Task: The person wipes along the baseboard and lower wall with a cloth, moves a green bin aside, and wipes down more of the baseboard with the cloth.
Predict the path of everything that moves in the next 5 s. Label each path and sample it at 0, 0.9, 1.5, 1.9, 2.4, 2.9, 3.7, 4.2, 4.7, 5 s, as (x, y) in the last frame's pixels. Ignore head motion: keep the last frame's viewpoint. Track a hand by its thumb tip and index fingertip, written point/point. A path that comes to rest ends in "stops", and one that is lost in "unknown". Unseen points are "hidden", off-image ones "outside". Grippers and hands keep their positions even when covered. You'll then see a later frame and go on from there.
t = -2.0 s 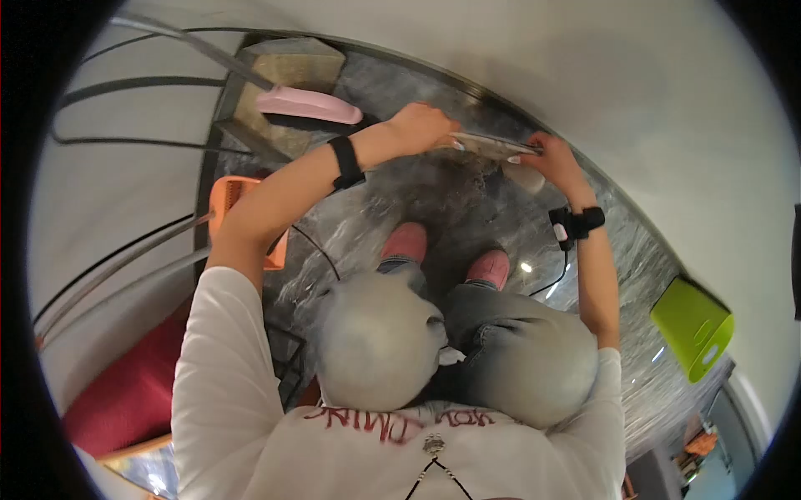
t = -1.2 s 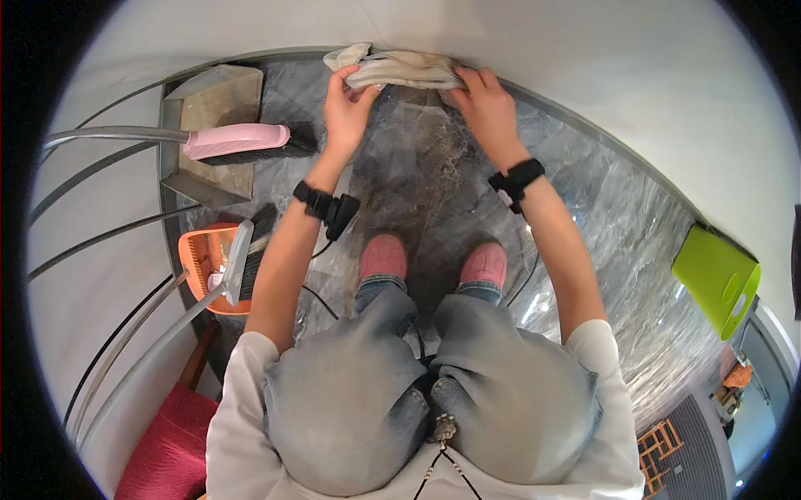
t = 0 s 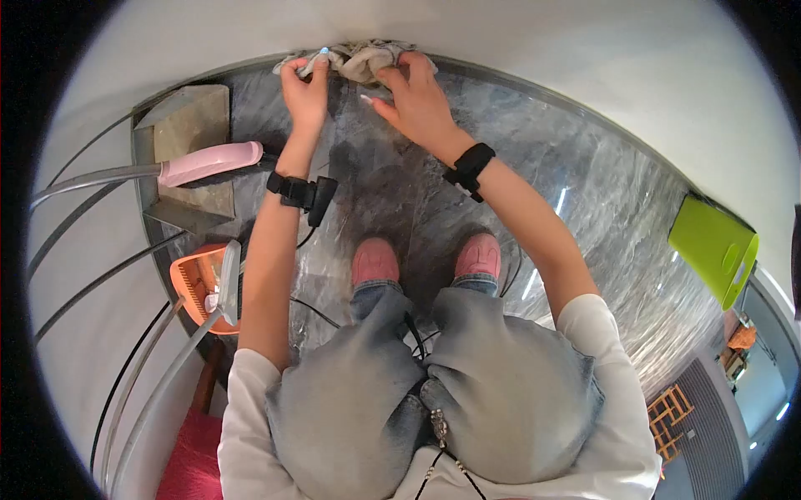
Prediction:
beige cleaning cloth: (358, 62) (546, 102) (539, 100) (558, 112) (497, 98) (526, 109) (593, 155) (621, 175) (584, 118) (593, 122)
left hand: (322, 56)/(304, 61) (531, 91)/(527, 80) (527, 103)/(538, 91) (543, 112)/(548, 93) (449, 126)/(445, 90) (468, 107)/(470, 88) (581, 176)/(584, 155) (594, 172)/(588, 151) (533, 101)/(530, 84) (542, 104)/(541, 86)
right hand: (377, 100)/(384, 72) (565, 119)/(573, 120) (537, 125)/(557, 100) (569, 135)/(579, 111) (504, 113)/(505, 86) (595, 323)/(589, 300) (594, 174)/(601, 135) (644, 176)/(645, 163) (604, 150)/(610, 131) (612, 150)/(618, 136)

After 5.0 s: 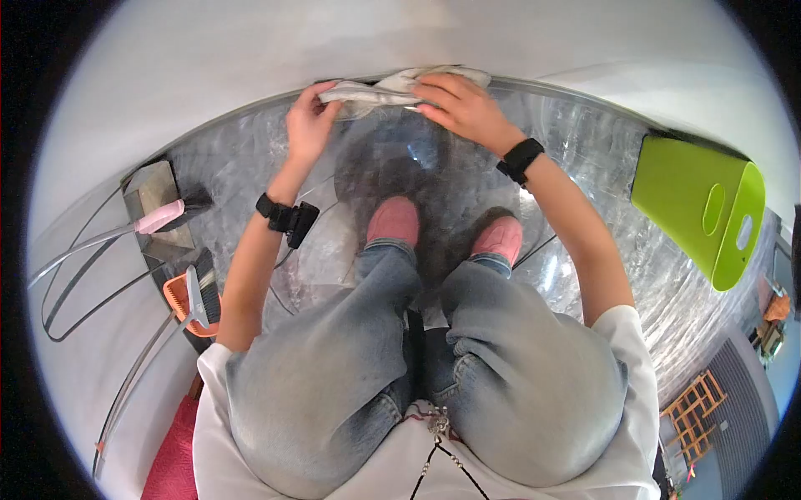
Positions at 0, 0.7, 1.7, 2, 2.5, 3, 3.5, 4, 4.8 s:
beige cleaning cloth: (396, 87) (578, 116) (539, 109) (611, 133) (616, 133) (607, 131) (603, 127) (599, 125) (643, 170)
green plastic bin: (701, 206) (701, 206) (701, 206) (701, 206) (703, 201) (686, 258) (656, 332) (686, 302) (431, 188)
left hand: (337, 98)/(333, 82) (538, 129)/(553, 94) (472, 111)/(486, 84) (567, 130)/(588, 104) (568, 129)/(585, 101) (567, 131)/(583, 100) (571, 130)/(584, 100) (568, 136)/(584, 102) (239, 192)/(290, 162)
right hand: (424, 107)/(417, 88) (615, 119)/(616, 117) (574, 102)/(571, 98) (645, 141)/(644, 133) (715, 221)/(739, 229) (689, 300)/(700, 303) (651, 364)/(654, 371) (677, 383)/(687, 377) (534, 291)/(531, 284)

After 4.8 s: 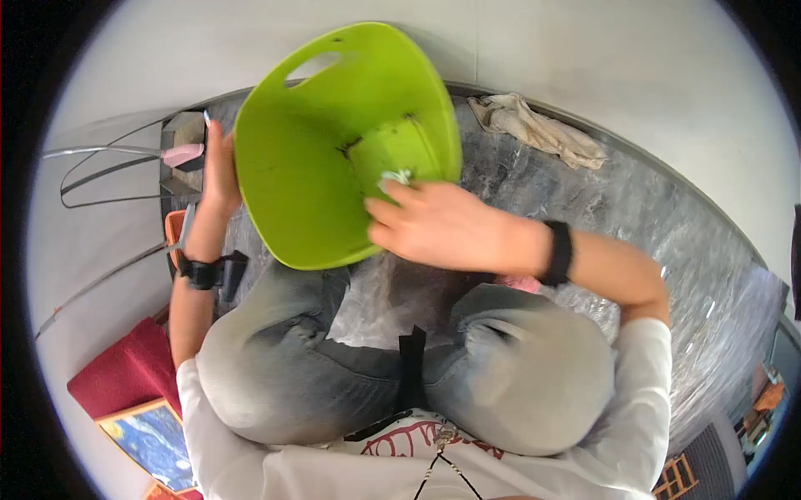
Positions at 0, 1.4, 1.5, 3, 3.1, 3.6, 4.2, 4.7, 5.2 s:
beige cleaning cloth: (536, 129) (535, 125) (539, 127) (601, 141) (585, 132) (515, 111) (629, 157) (579, 135) (593, 143)
green plastic bin: (347, 145) (292, 146) stops
left hand: (222, 114)/(261, 111) (522, 134)/(518, 123) (527, 130)/(522, 122) (592, 148)/(587, 136) (577, 138)/(571, 128) (488, 107)/(485, 93) (616, 168)/(611, 152) (561, 137)/(554, 126) (570, 141)/(560, 128)
right hand: (403, 236)/(399, 227) (550, 129)/(539, 144) (554, 123)/(545, 138) (622, 157)/(613, 148) (609, 153)/(600, 141) (541, 129)/(526, 107) (653, 171)/(645, 161) (606, 151)/(596, 132) (690, 306)/(687, 290)

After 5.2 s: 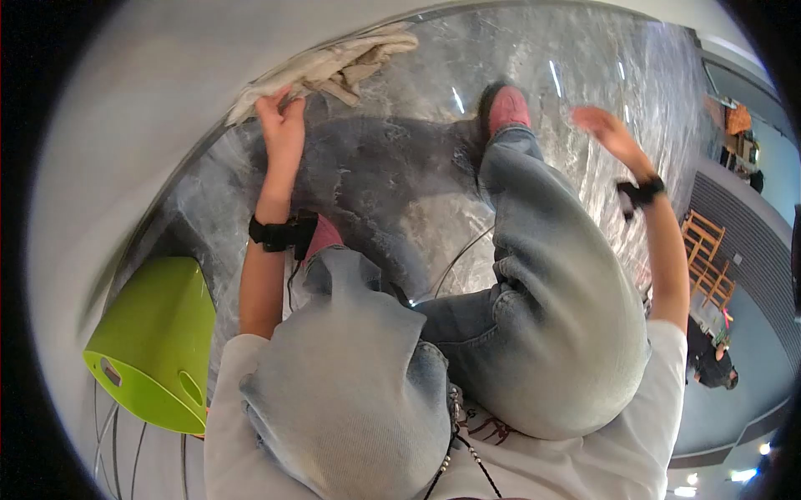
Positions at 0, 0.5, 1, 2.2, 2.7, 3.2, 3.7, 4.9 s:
beige cleaning cloth: (325, 69) (345, 61) (344, 61) (332, 70) (336, 74) (392, 40) (518, 11) (438, 27)
left hand: (300, 93)/(282, 92) (339, 68)/(307, 62) (316, 82)/(288, 70) (360, 85)/(335, 61) (362, 124)/(343, 102) (385, 67)/(388, 31) (498, 32)/(520, 22) (386, 61)/(432, 34)
right hand: (589, 125)/(573, 109) (674, 136)/(656, 101) (399, 66)/(372, 71) (415, 57)/(388, 58) (379, 73)/(353, 60) (427, 57)/(409, 36) (539, 29)/(531, 9) (482, 41)/(458, 23)

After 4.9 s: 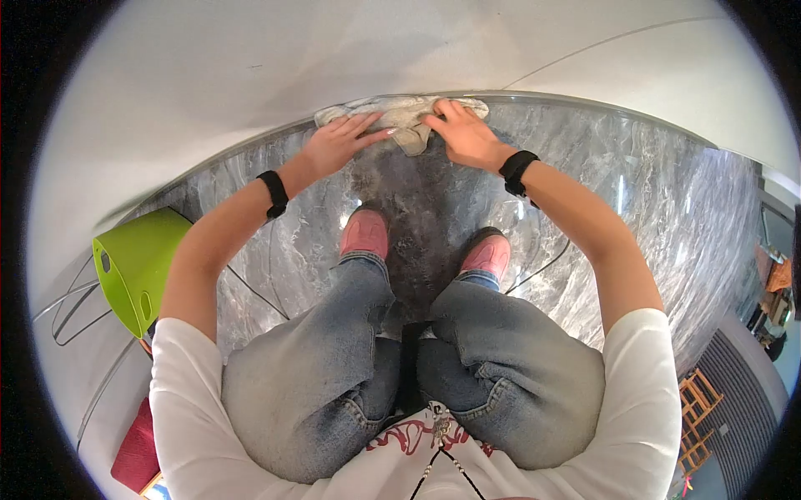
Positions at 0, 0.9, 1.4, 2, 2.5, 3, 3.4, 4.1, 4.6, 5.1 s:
beige cleaning cloth: (403, 117) (502, 106) (464, 108) (503, 105) (497, 107) (500, 106) (590, 115) (456, 111) (436, 111) (470, 112)
left hand: (351, 142)/(392, 124) (450, 113)/(488, 113) (389, 122)/(433, 107) (432, 114)/(473, 109) (419, 109)/(457, 101) (433, 118)/(459, 102) (542, 115)/(566, 108) (383, 127)/(414, 110) (376, 128)/(410, 112) (385, 135)/(417, 117)
right hand: (449, 137)/(423, 116) (511, 140)/(512, 112) (439, 143)/(424, 126) (543, 127)/(531, 116) (532, 117)/(524, 109) (538, 111)/(534, 111) (612, 118)/(610, 116) (493, 116)/(494, 110) (484, 131)/(475, 119) (686, 272)/(673, 254)

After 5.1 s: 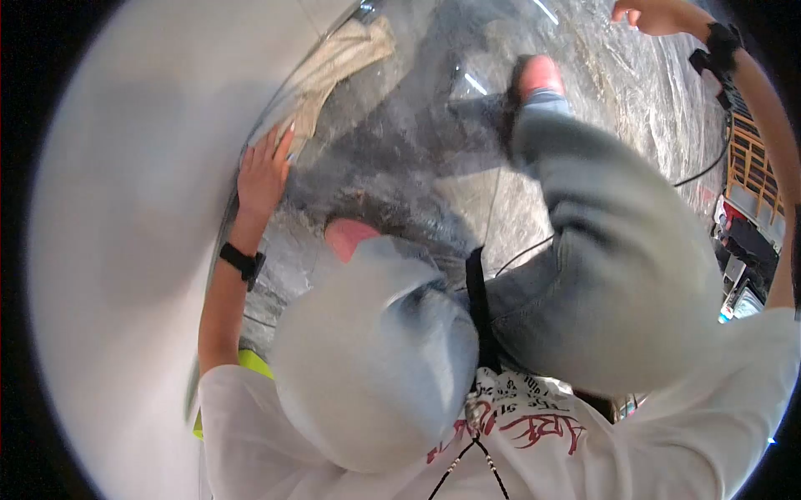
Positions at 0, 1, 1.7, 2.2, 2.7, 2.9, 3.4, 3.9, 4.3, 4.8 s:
beige cleaning cloth: (323, 75) (307, 93) outside outside outside outside outside outside outside outside
left hand: (285, 159)/(289, 124) (356, 133)/(335, 106) (439, 5)/outside outside outside outside outside outside outside outside
right hand: (642, 26)/(616, 18) (358, 79)/(329, 80) outside outside unknown

